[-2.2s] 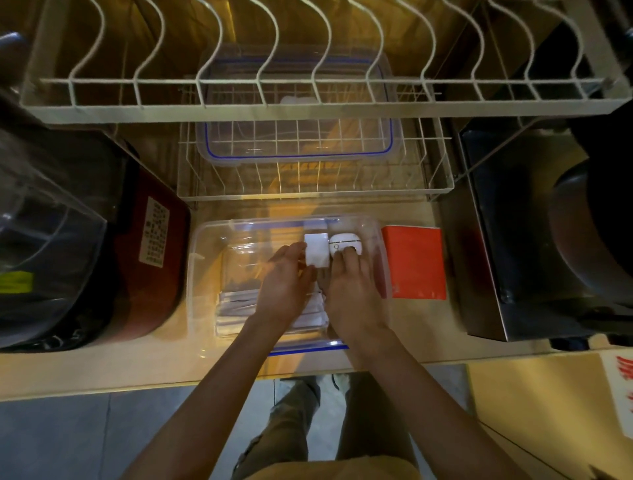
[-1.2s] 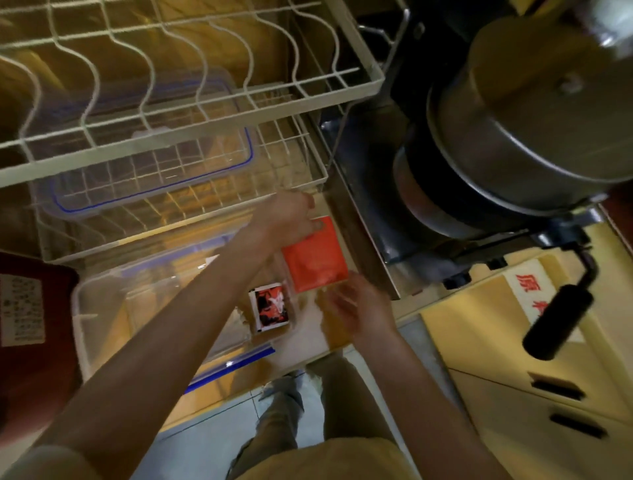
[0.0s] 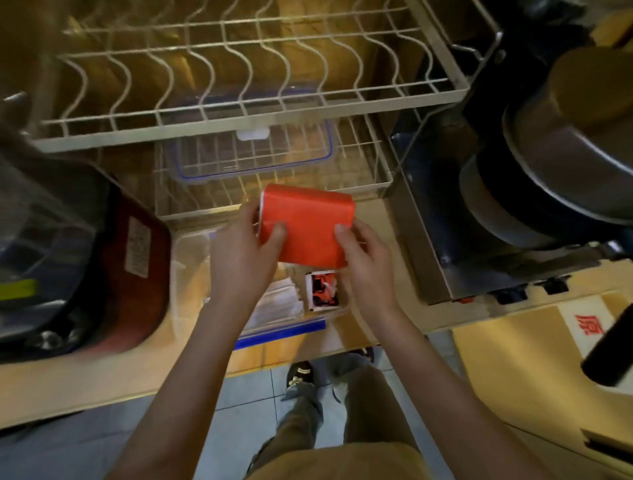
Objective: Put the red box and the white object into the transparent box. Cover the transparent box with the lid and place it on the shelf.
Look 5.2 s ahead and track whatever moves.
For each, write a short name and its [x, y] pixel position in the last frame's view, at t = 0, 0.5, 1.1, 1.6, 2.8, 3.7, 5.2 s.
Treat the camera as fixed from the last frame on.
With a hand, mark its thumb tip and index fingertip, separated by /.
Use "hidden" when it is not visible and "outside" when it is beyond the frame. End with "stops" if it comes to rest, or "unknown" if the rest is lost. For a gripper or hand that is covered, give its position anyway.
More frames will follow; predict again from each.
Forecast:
red box: [306, 227] [230, 271] stops
clear lid with blue rim: [251, 137] [251, 137] [251, 137] [251, 137] [251, 137] [251, 137] [268, 171]
bundle of white wrapped straws: [267, 305] [267, 305] [267, 305] [267, 305] [261, 311] [261, 314] [243, 319]
left hand: [283, 215]/[268, 199] [202, 282]/[193, 274] [228, 301]/[194, 261] [224, 299]/[227, 260] [260, 305]/[254, 307] [256, 304]/[251, 317] [181, 206]/[185, 201]
right hand: [336, 223]/[331, 213] [255, 265]/[250, 248] [254, 261]/[260, 277] [273, 289]/[270, 292] [284, 305]/[279, 301] [284, 292]/[274, 291] [349, 183]/[344, 173]

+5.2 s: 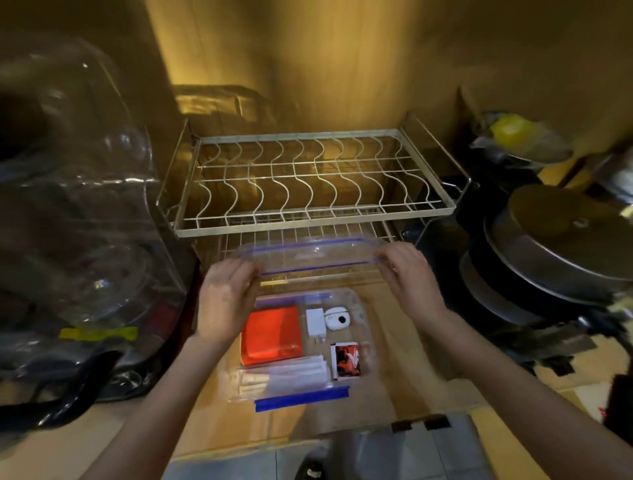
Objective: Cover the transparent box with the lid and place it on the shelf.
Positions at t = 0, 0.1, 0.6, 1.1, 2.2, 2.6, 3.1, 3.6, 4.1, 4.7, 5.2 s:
transparent box with blue latches: [299, 346] [299, 346] [299, 346] [299, 346] [299, 350] [299, 352] [303, 357] [304, 360] [301, 356] stops
clear lid with blue rim: [316, 256] [324, 268] [328, 324] [302, 335] [298, 339] [298, 343] [303, 348] [304, 349] [300, 347] stops
left hand: [257, 278]/[257, 276] [258, 287]/[258, 275] [264, 340]/[258, 325] [230, 336]/[226, 331] [229, 339]/[215, 340] [228, 339]/[216, 340] [232, 346]/[222, 346] stops
right hand: [378, 268]/[374, 261] [386, 270]/[381, 259] [412, 271]/[399, 255] [364, 311]/[362, 298] [340, 304]/[339, 279] [275, 283]/[288, 293] [271, 305]/[297, 299] [273, 306]/[299, 297] [293, 353]/[298, 321] [310, 434]/[306, 357] [308, 411]/[302, 369]

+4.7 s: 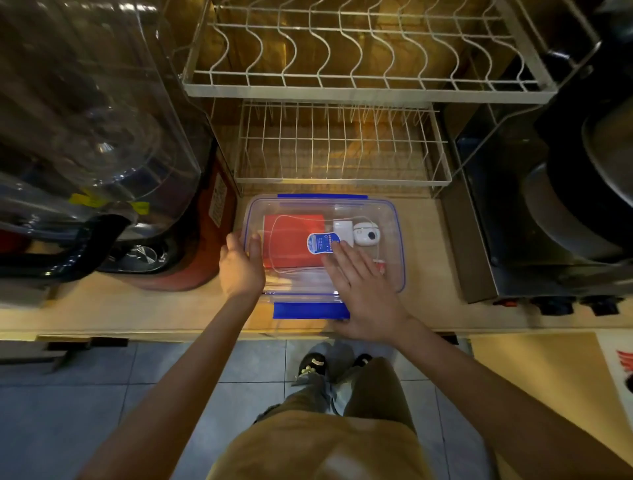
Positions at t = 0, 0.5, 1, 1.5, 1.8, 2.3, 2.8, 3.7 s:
red box: [293, 240] [293, 240] [293, 240] [298, 247] [297, 230] [291, 0] outside outside
transparent box with blue latches: [321, 255] [322, 255] [322, 256] [325, 261] [330, 255] [363, 112] [344, 24] outside
clear lid with blue rim: [322, 245] [323, 245] [323, 245] [327, 244] [334, 216] outside outside outside
bundle of white wrapped straws: [301, 284] [301, 284] [301, 284] [311, 287] [314, 291] [317, 153] [306, 71] [333, 31]
left hand: [252, 233]/[240, 235] [253, 233]/[240, 234] [254, 233]/[239, 237] [271, 238]/[251, 235] [275, 216]/[248, 219] outside/[197, 12] outside outside
right hand: [324, 326]/[328, 257] [325, 306]/[322, 268] [372, 240]/[389, 232] [378, 244]/[394, 239] [400, 219]/[408, 217] outside/[552, 11] outside outside

